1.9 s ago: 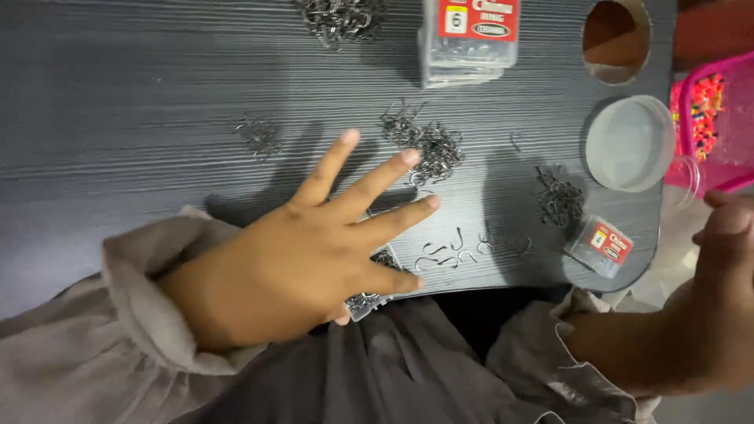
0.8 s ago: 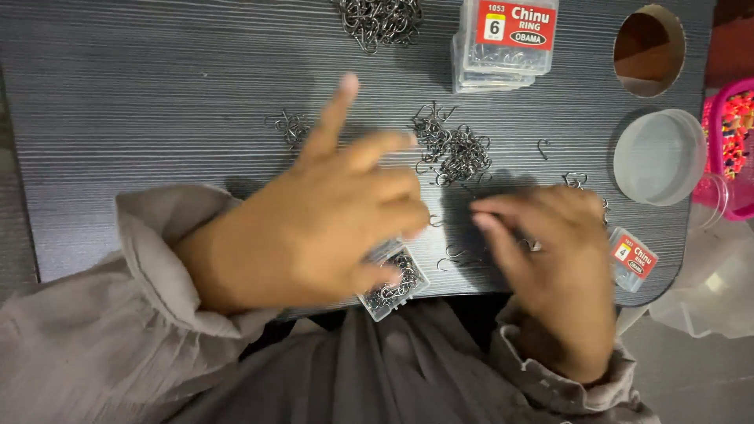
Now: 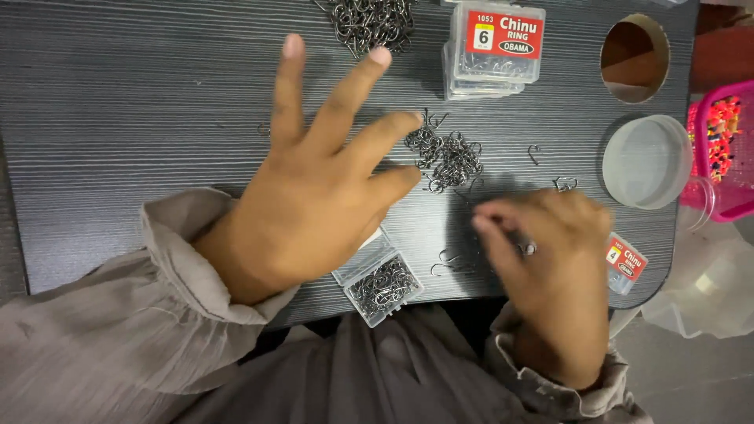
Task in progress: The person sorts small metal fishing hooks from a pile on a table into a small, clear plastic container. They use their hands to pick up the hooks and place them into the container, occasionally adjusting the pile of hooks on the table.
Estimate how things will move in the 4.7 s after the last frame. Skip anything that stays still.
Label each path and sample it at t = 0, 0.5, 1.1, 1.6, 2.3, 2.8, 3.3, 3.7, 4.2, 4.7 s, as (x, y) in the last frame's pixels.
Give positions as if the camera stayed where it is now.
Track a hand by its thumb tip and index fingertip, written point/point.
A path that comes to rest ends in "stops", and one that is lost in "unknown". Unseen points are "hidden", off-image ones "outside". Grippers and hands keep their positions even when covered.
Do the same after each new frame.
left hand: (405, 170)/(407, 180) (414, 215)/(408, 202) (415, 213)/(395, 211) (407, 153)/(384, 192) (411, 185)/(391, 196) (414, 178)/(394, 197) (430, 216)/(410, 220) (419, 211)/(417, 192) (388, 139)/(399, 144) (365, 119)/(391, 132)
right hand: (477, 217)/(478, 215) (448, 235)/(452, 242) (475, 199)/(479, 190) (476, 209)/(471, 205) (445, 227)/(445, 227) (426, 207)/(426, 198) (453, 222)/(453, 206) (444, 210)/(448, 201) (436, 253)/(430, 243) (448, 203)/(439, 181)

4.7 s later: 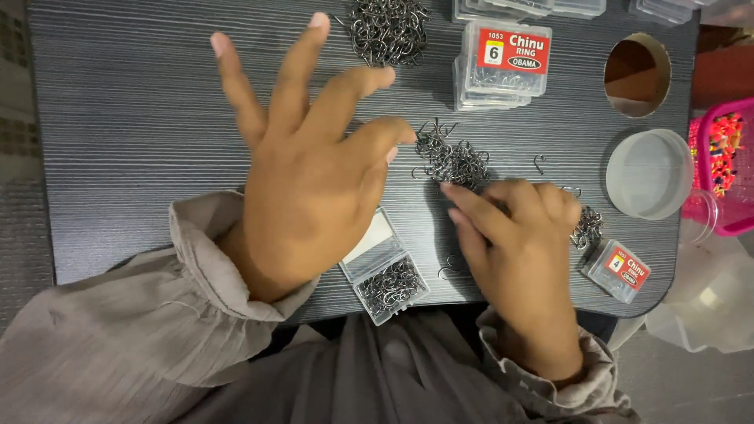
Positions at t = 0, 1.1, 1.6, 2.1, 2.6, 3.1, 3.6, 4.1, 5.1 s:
clear plastic hook box with red label: (382, 269) (382, 269) (382, 269) (382, 269) (377, 294) (380, 291) (397, 321) (391, 315) (575, 112)
left hand: (380, 129)/(404, 142) (417, 173)/(420, 175) (422, 165)/(415, 178) (384, 203)/(388, 169) (402, 378)/(388, 327) (332, 288)/(333, 268) (385, 376)/(387, 361) (376, 341)/(372, 348) (521, 103)/(443, 40)
right hand: (455, 211)/(447, 189) (444, 253)/(445, 253) (432, 239)/(446, 231) (433, 289)/(414, 270) (449, 328)/(427, 300) (396, 344)/(407, 329) (408, 351)/(419, 320) (394, 342)/(372, 306) (617, 142)/(583, 92)

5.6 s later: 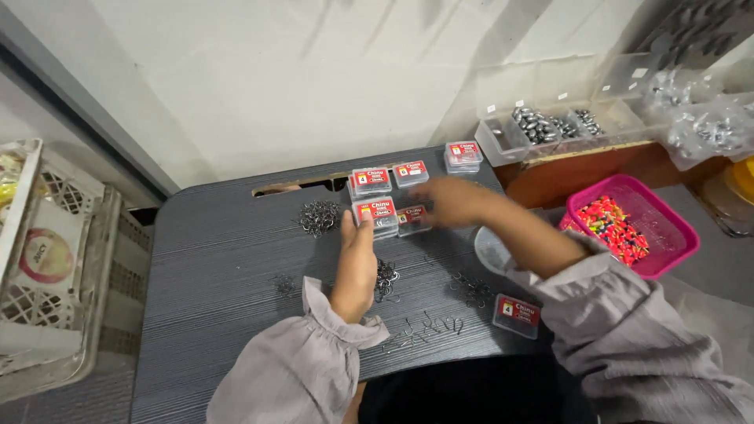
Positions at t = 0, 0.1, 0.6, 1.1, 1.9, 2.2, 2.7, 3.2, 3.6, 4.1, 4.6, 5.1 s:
clear plastic hook box with red label: (410, 173) (411, 174) (399, 264) outside (375, 399) (378, 404) (349, 400) (328, 326) (319, 323) (317, 321) (324, 334) (324, 331)
pile of metal fishing hooks: (384, 278) (384, 278) (384, 278) (384, 278) (384, 278) (384, 278) (384, 278) (384, 278) (384, 278) (371, 276) stops
left hand: (362, 219)/(345, 211) (360, 219)/(340, 213) (331, 349)/(353, 298) outside (400, 416)/(369, 369) outside/(373, 372) (297, 402)/(352, 362) (300, 301)/(309, 303) (329, 333)/(298, 281) (330, 372)/(307, 328) (335, 398)/(313, 332) (340, 392)/(313, 331)
right hand: (421, 224)/(409, 194) (442, 174)/(422, 168) (398, 293)/(398, 244) outside (386, 406)/(401, 403) outside/(403, 405) outside/(366, 396) (362, 414)/(353, 395) (388, 297)/(394, 274) (387, 280)/(390, 277) (416, 293)/(399, 285) (401, 307)/(376, 291)

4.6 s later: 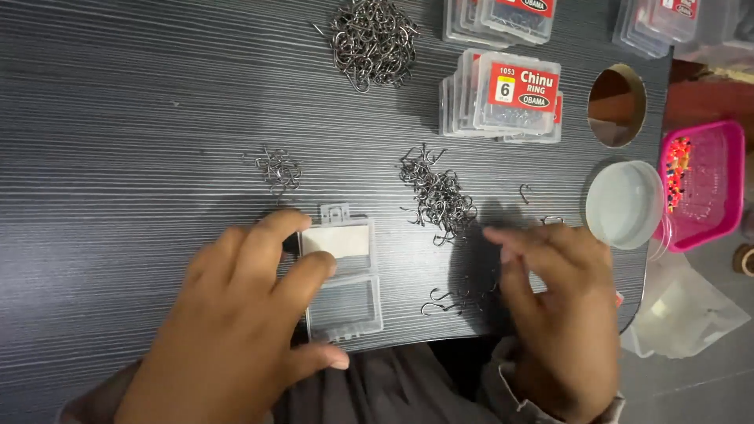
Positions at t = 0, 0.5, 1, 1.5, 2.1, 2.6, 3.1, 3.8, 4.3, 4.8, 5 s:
left hand: (342, 370)/(325, 273) (357, 372)/(326, 272) (346, 376)/(326, 274) (351, 374)/(327, 271) (342, 381)/(326, 273) (346, 384)/(332, 261) stops
right hand: (511, 255)/(488, 232) (473, 263)/(445, 228) (471, 262)/(442, 236) (474, 249)/(467, 230) (443, 254)/(443, 254) (439, 265)/(450, 255) (424, 260)/(422, 236) (443, 276)/(442, 258) (379, 336)/(383, 311) (437, 250)/(443, 246) (417, 289)/(423, 287)

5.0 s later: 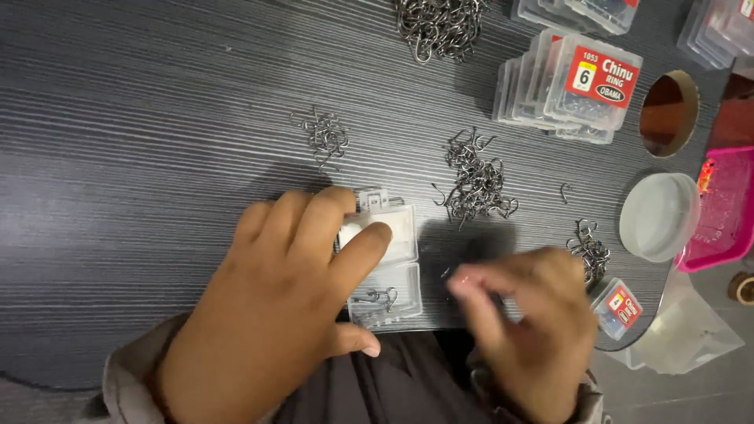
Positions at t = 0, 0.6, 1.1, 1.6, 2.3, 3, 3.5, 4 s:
right hand: (456, 276)/(463, 275) (463, 240)/(468, 247) (464, 239)/(472, 255) (458, 286)/(467, 288) (449, 257)/(462, 267) (452, 232)/(457, 237) (445, 233)/(441, 204) (441, 240)/(440, 238)

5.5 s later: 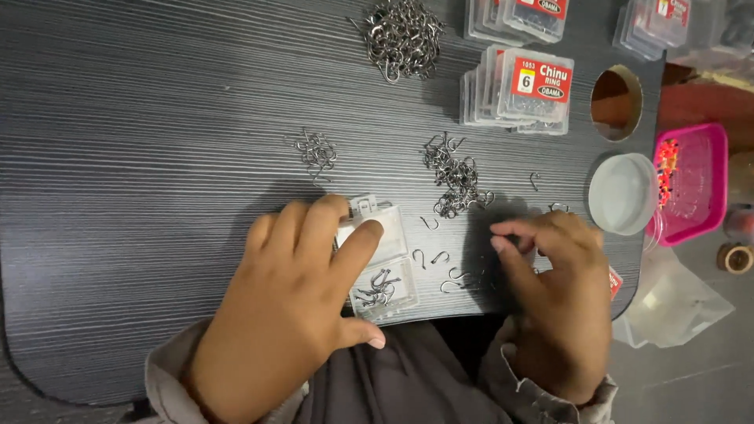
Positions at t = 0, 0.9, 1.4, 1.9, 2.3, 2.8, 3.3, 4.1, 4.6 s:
clear plastic hook box with red label: (377, 259) (379, 262) (384, 263) (384, 261) (384, 262) (383, 263) (383, 266) (397, 264) (405, 268)
left hand: (395, 352)/(370, 237) (375, 362)/(370, 231) (379, 366)/(374, 232) (388, 365)/(376, 235) (394, 365)/(376, 236) (390, 366)/(375, 239) (390, 367)/(373, 237) (419, 370)/(390, 231) (471, 345)/(417, 239)

